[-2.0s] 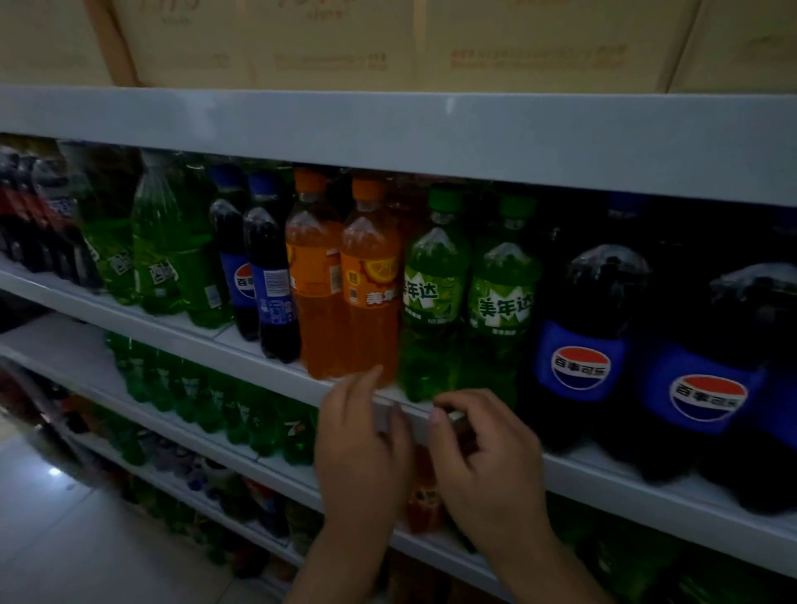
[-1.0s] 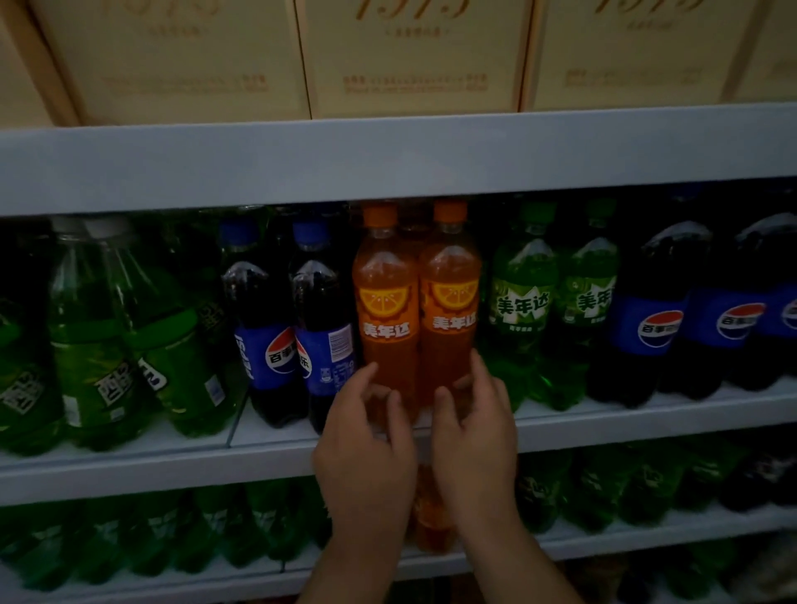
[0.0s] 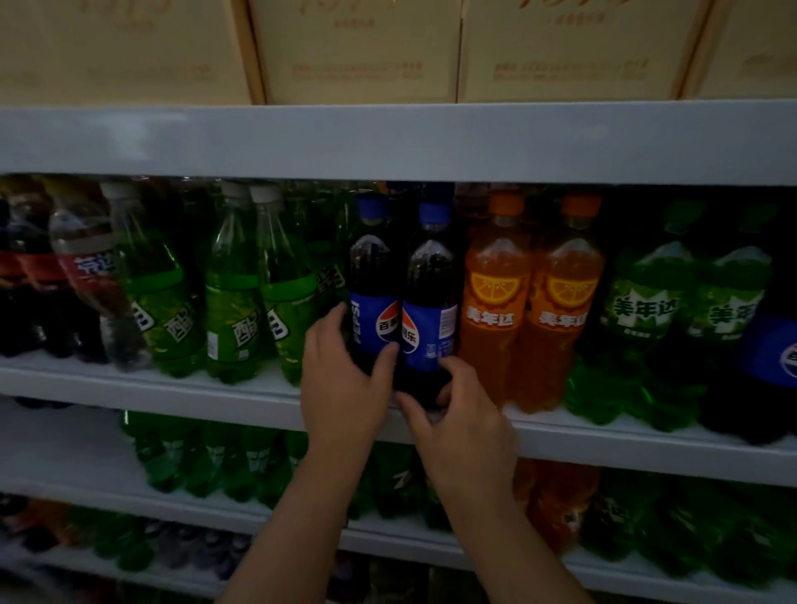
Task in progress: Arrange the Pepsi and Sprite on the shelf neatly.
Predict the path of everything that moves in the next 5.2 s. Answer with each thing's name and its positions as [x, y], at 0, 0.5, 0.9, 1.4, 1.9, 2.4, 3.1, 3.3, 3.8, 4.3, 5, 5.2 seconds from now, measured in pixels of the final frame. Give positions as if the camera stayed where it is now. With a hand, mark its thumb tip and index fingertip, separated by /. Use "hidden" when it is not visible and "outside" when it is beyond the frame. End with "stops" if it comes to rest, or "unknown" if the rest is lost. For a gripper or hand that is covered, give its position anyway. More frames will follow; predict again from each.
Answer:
green soda bottle with white cap: [233, 289] [233, 289] [233, 289] [233, 289] [233, 289] [233, 289] [223, 284] [220, 283] [200, 286] [210, 281] hidden hidden
green soda bottle with white cap: [288, 289] [288, 289] [288, 289] [288, 289] [288, 289] [288, 289] [294, 286] [291, 285] [297, 287] [288, 290] [165, 300] [154, 313]
green soda bottle with white cap: hidden hidden hidden hidden hidden hidden hidden hidden hidden hidden [252, 250] [291, 258]
left hand: [389, 340]/[344, 305] [373, 342]/[361, 300] [390, 359]/[366, 308] [390, 365]/[359, 312] [384, 363]/[361, 308] [228, 352]/[208, 328] [236, 329]/[215, 284] [238, 335]/[195, 282] [222, 339]/[152, 283] [211, 347]/[170, 319] [196, 337]/[177, 287] [182, 350]/[168, 295]
right hand: [392, 397]/[439, 361] [394, 381]/[452, 360] [387, 380]/[454, 353] [394, 373]/[457, 346] [396, 375]/[459, 349] [301, 390]/[313, 363] [267, 347]/[313, 300] [254, 346]/[301, 300] [264, 346]/[300, 309] [255, 350]/[292, 312] [187, 365]/[194, 325] [255, 305]/[275, 279]

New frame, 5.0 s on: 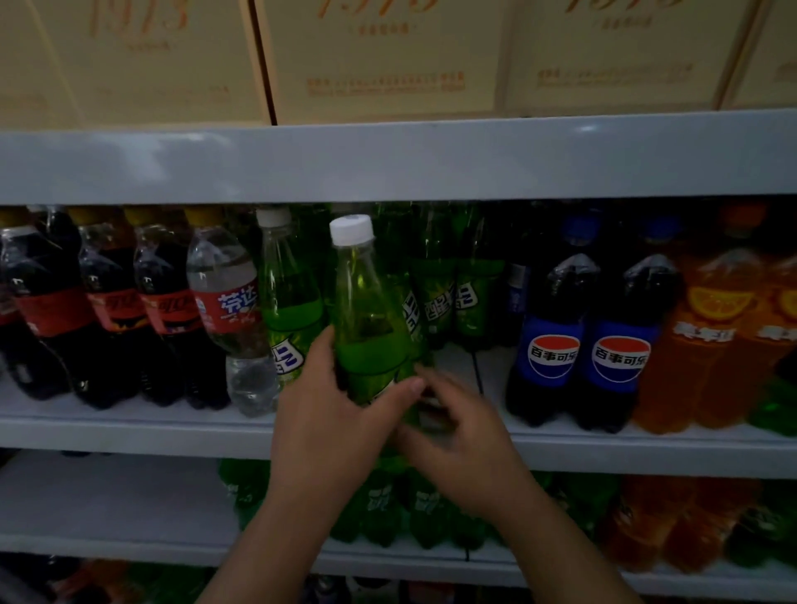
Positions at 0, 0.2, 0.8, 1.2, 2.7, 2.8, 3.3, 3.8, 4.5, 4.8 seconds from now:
green soda bottle with white cap: hidden hidden hidden [349, 301] [349, 301] [349, 301] [349, 301] [338, 306] [346, 319] [345, 319]
green soda bottle with white cap: [371, 342] [357, 358] [368, 343] [414, 320] [430, 319] [430, 317] [419, 315] stops
green soda bottle with white cap: [473, 280] [463, 283] [456, 318] [479, 323] [499, 321] [498, 320] [476, 319] stops
left hand: [422, 383]/[374, 325] [405, 399]/[360, 335] [411, 379]/[373, 318] [445, 340]/[410, 291] [445, 359]/[416, 291] [444, 357]/[414, 289] [370, 356]/[347, 311] [270, 273]/[252, 243] [270, 290]/[254, 254] [278, 297]/[262, 263]
right hand: [392, 414]/[386, 366] [406, 335]/[414, 304] [418, 376]/[466, 337] [437, 390]/[483, 342] [466, 400]/[515, 357] [466, 401]/[513, 357] [473, 421]/[492, 385] [323, 248]/[324, 232] [324, 234]/[333, 227] [319, 239]/[349, 221]

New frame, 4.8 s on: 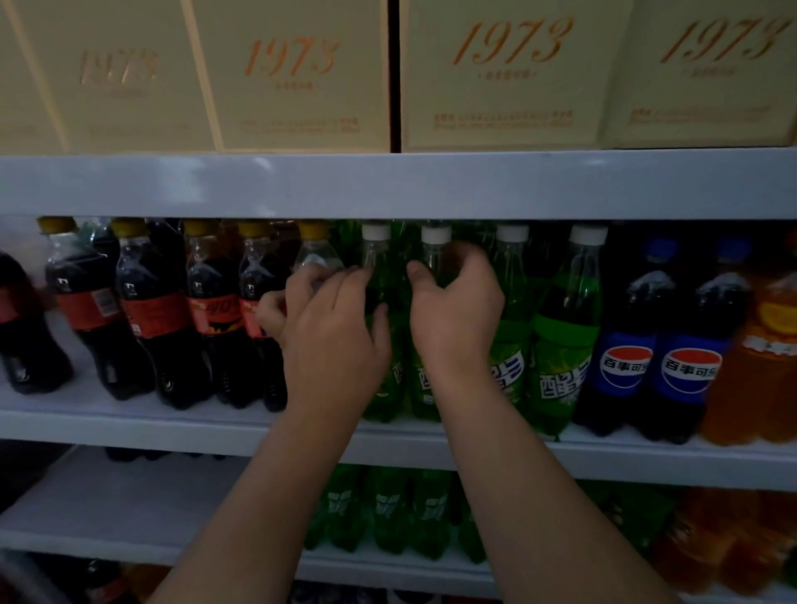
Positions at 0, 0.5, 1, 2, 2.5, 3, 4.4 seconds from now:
green soda bottle with white cap: [435, 326] [435, 326] [448, 326] [451, 315] [436, 322] [441, 325] [438, 328]
clear Fanta bottle: [315, 255] [315, 255] [315, 255] [315, 255] [315, 255] [315, 255] [328, 315]
left hand: [377, 304]/[362, 273] [386, 301]/[361, 260] [388, 318]/[371, 271] [406, 412]/[361, 377] [405, 408]/[363, 376] [403, 413]/[363, 381] [346, 384]/[320, 358]
right hand: [416, 252]/[441, 237] [417, 251]/[446, 262] [494, 278]/[486, 263] [435, 297]/[451, 249] [425, 251]/[424, 259] [436, 247]/[447, 261] [359, 416]/[350, 401]

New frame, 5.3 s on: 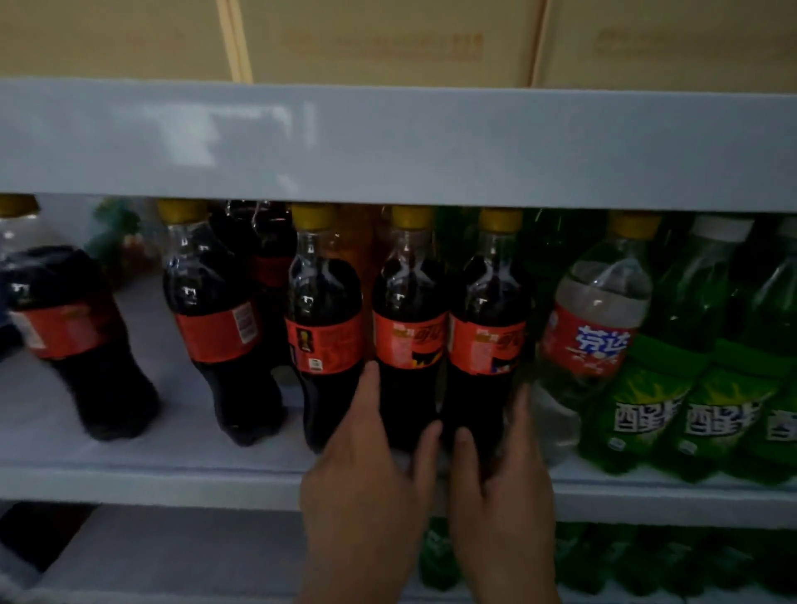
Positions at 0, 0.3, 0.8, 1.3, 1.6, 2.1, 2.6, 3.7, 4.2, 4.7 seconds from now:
Coca-Cola bottle with yellow cap: [486, 342] [483, 347] [461, 369] [500, 356] [504, 358] [499, 356] [492, 353] stops
Coca-Cola bottle with yellow cap: [410, 339] [405, 332] [405, 329] [417, 349] [421, 351] [414, 347] stops
left hand: [443, 426]/[373, 356] [438, 420]/[371, 342] [429, 404]/[362, 335] [431, 420]/[376, 324] [448, 426]/[392, 347] [432, 414]/[394, 363] [428, 410]/[381, 351] [369, 403]/[302, 359] [367, 413]/[312, 346] [370, 420]/[320, 355]
right hand: [454, 426]/[513, 365] [450, 418]/[499, 375] [441, 437]/[490, 395] [452, 436]/[506, 381] [460, 439]/[516, 381] [464, 436]/[517, 386] [458, 433]/[510, 383] [426, 490]/[440, 442] [384, 482]/[382, 451] [372, 483]/[364, 456]

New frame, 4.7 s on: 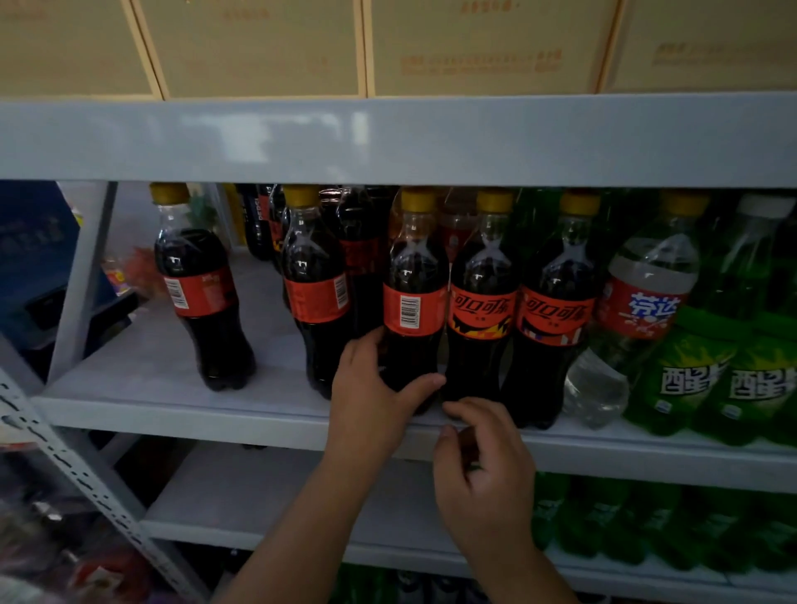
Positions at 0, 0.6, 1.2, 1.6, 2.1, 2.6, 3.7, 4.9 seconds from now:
Coca-Cola bottle with yellow cap: [318, 298] [318, 298] [318, 298] [318, 298] [319, 303] [318, 308] [333, 306] [344, 307]
Coca-Cola bottle with yellow cap: [201, 291] [201, 291] [201, 291] [201, 291] [201, 291] [198, 292] [255, 300] [287, 302]
left hand: [441, 376]/[395, 323] [425, 368]/[382, 319] [418, 383]/[394, 330] [338, 347]/[289, 324] [316, 359]/[320, 318] [236, 343]/[173, 288] [267, 354]/[263, 321] [301, 370]/[288, 320]
right hand: [448, 421]/[439, 402] [429, 421]/[424, 397] [456, 422]/[451, 404] [414, 418]/[405, 402] [332, 391]/[352, 340] [286, 375]/[341, 340] [297, 368]/[357, 331] [320, 369]/[340, 326]

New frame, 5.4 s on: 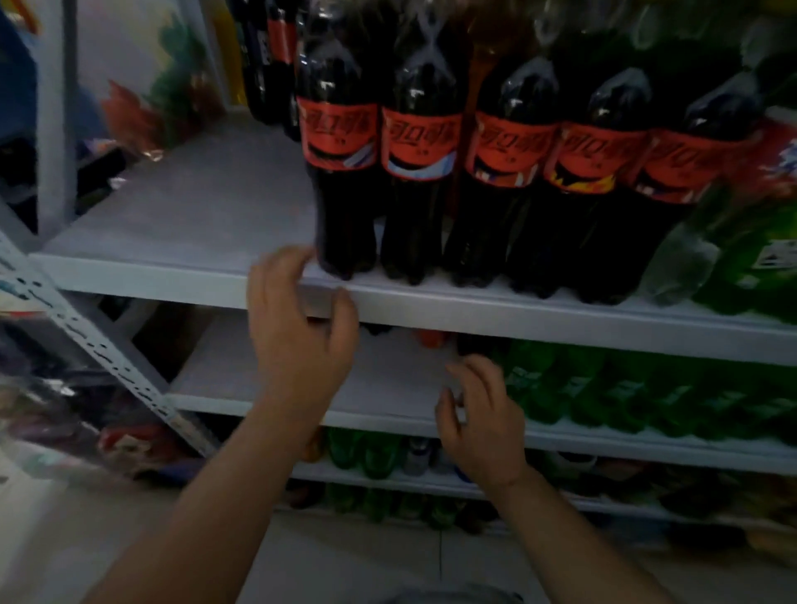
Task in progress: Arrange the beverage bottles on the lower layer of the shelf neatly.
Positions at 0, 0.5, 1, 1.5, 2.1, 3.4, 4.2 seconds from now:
green Sprite bottle: [523, 377] [533, 378] [536, 377] [538, 378] [541, 378] [558, 380] [591, 386]
left hand: [340, 284]/[311, 248] [529, 406]/[501, 360] [530, 403]/[503, 365] [529, 401]/[498, 365] [535, 404]/[500, 367] [543, 410]/[511, 377] [749, 440]/[693, 403]
right hand: [443, 384]/[448, 360] [561, 417]/[586, 399] [548, 397]/[577, 389] [641, 413]/[674, 410] [626, 405]/[657, 404] [705, 434]/[711, 429] [779, 440]/[776, 428]

